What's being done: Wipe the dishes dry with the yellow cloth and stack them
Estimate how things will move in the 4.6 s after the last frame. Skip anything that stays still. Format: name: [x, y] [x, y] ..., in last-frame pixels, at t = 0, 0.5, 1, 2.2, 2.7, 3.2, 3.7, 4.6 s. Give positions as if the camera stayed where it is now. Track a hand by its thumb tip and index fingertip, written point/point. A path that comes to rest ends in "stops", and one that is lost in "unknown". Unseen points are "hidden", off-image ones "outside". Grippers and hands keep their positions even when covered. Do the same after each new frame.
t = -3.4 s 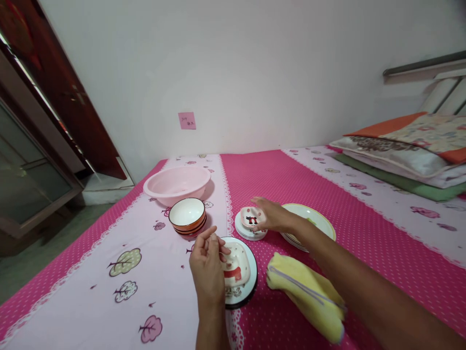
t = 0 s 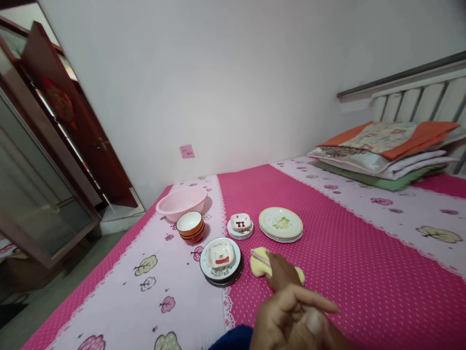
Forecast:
yellow cloth: [271, 264] [258, 252] [261, 247] [254, 239] [265, 243] [249, 214] [241, 223] [247, 226]
small square dish with red-scarf bear: [221, 256] [221, 253] [232, 236] [224, 235] [226, 234] [236, 236] [236, 240] [237, 232]
right hand: [267, 266]/[264, 249] [255, 248]/[258, 236] [257, 243]/[257, 234] [263, 232]/[263, 231] [264, 253]/[257, 250] [266, 231]/[255, 222] [248, 241]/[237, 230] [250, 228]/[245, 227]

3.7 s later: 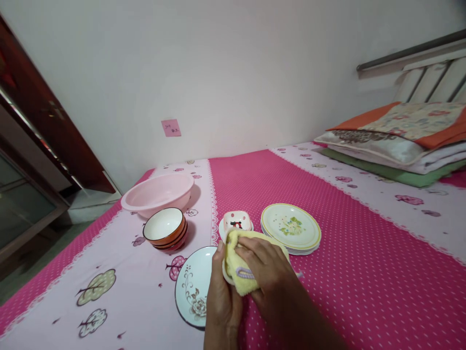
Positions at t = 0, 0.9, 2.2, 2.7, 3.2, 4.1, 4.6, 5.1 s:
yellow cloth: [248, 261] [268, 295] [264, 295] [280, 254] [262, 259] [291, 275] [274, 267] [288, 291]
small square dish with red-scarf bear: [232, 264] [233, 255] [244, 253] [244, 264] [248, 274] [253, 269] [256, 286] [241, 264]
left hand: [224, 240]/[234, 234] [233, 251]/[229, 228] [232, 246]/[241, 244] [229, 242]/[240, 233] [241, 241]/[251, 238] [249, 241]/[261, 233] [263, 250]/[260, 243] [231, 242]/[246, 243]
right hand: [251, 269]/[234, 250] [260, 258]/[248, 249] [267, 296]/[262, 299] [291, 255]/[273, 242] [263, 259]/[257, 265] [286, 244]/[284, 238] [276, 275]/[256, 257] [280, 310]/[270, 318]

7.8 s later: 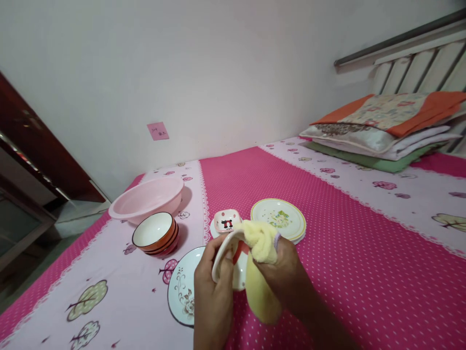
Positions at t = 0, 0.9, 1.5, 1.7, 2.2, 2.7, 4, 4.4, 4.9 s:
yellow cloth: [261, 264] [259, 270] [257, 274] [252, 277] [279, 258] [298, 258] [258, 262] [258, 280] [287, 242]
small square dish with red-scarf bear: [234, 261] [227, 254] [226, 260] [215, 257] [249, 260] [285, 270] hidden [233, 243] [240, 252]
left hand: [234, 248]/[234, 237] [223, 243]/[220, 237] [215, 243]/[217, 246] [193, 248]/[201, 249] [244, 257]/[238, 230] [288, 286]/[270, 232] [233, 248]/[238, 234] [221, 242]/[243, 235] [222, 239]/[250, 233]

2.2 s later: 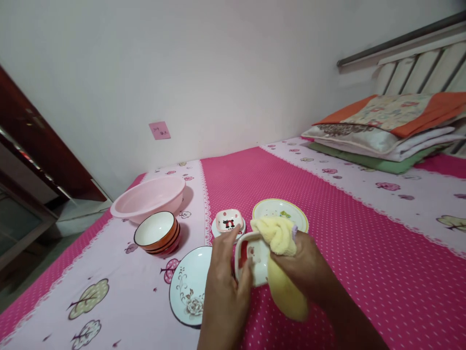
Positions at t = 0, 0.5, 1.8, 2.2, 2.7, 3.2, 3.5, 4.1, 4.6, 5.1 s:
yellow cloth: [282, 258] [302, 258] [263, 261] [262, 279] [291, 242] [268, 271] [278, 276] [298, 286] [275, 288] [270, 282]
small square dish with red-scarf bear: [252, 260] [289, 270] hidden [236, 243] [243, 251] [235, 251] [243, 251] [236, 249] stops
left hand: [248, 256]/[241, 229] [291, 286]/[273, 232] [236, 247]/[241, 233] [224, 241]/[246, 234] [225, 238]/[253, 233] [222, 240]/[241, 229] [224, 238]/[251, 230] [219, 238]/[231, 227] [236, 241]/[230, 230] [231, 244]/[225, 244]
right hand: [268, 248]/[258, 231] [289, 249]/[287, 244] [261, 267]/[245, 251] [247, 291]/[247, 305] [292, 239]/[280, 233] [268, 277]/[263, 286] unknown

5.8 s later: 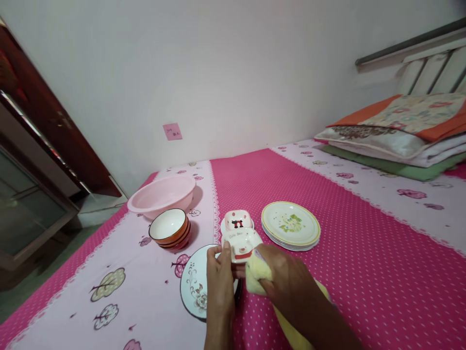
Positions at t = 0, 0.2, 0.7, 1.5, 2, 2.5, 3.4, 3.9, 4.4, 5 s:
yellow cloth: [264, 280] [280, 277] [255, 252] [253, 251] [256, 254] [258, 254] [259, 252] [262, 248] [282, 270] [293, 303]
small square dish with red-scarf bear: [242, 245] [254, 235] [235, 218] stops
left hand: [230, 240]/[227, 249] [213, 239]/[213, 244] [198, 245]/[200, 244] [195, 245]/[200, 244] [196, 244]/[201, 245] [199, 244]/[204, 244] [202, 243]/[207, 244] [203, 242]/[208, 245] [196, 245]/[199, 245] [201, 294]/[234, 327]
right hand: [270, 276]/[256, 264] [277, 260]/[269, 254] [253, 233]/[250, 231] [249, 232]/[248, 231] [251, 236]/[248, 233] [246, 233]/[247, 230] [246, 231]/[248, 228] [250, 228]/[251, 217] [267, 239]/[269, 236] [257, 305]/[245, 277]

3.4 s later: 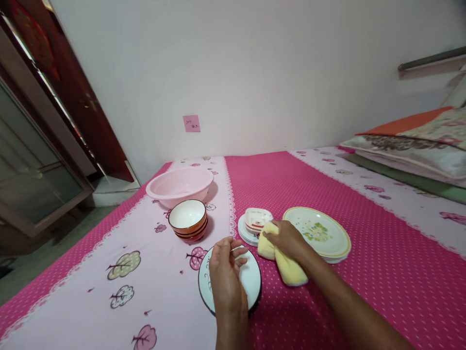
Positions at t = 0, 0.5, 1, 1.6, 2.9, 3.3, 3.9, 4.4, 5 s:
yellow cloth: [282, 256] [285, 252] [317, 279] [325, 317] outside stops
left hand: [229, 237]/[231, 239] [232, 236]/[233, 240] [223, 238]/[224, 238] [297, 301]/[325, 346] [165, 347]/outside [165, 346]/outside outside [197, 295]/[191, 322] [206, 273]/[201, 292]
right hand: [266, 231]/[268, 228] [271, 229]/[272, 217] [297, 243]/[297, 240] [277, 311]/[264, 279] outside/[289, 338] outside/[291, 342] outside/[293, 346] outside outside

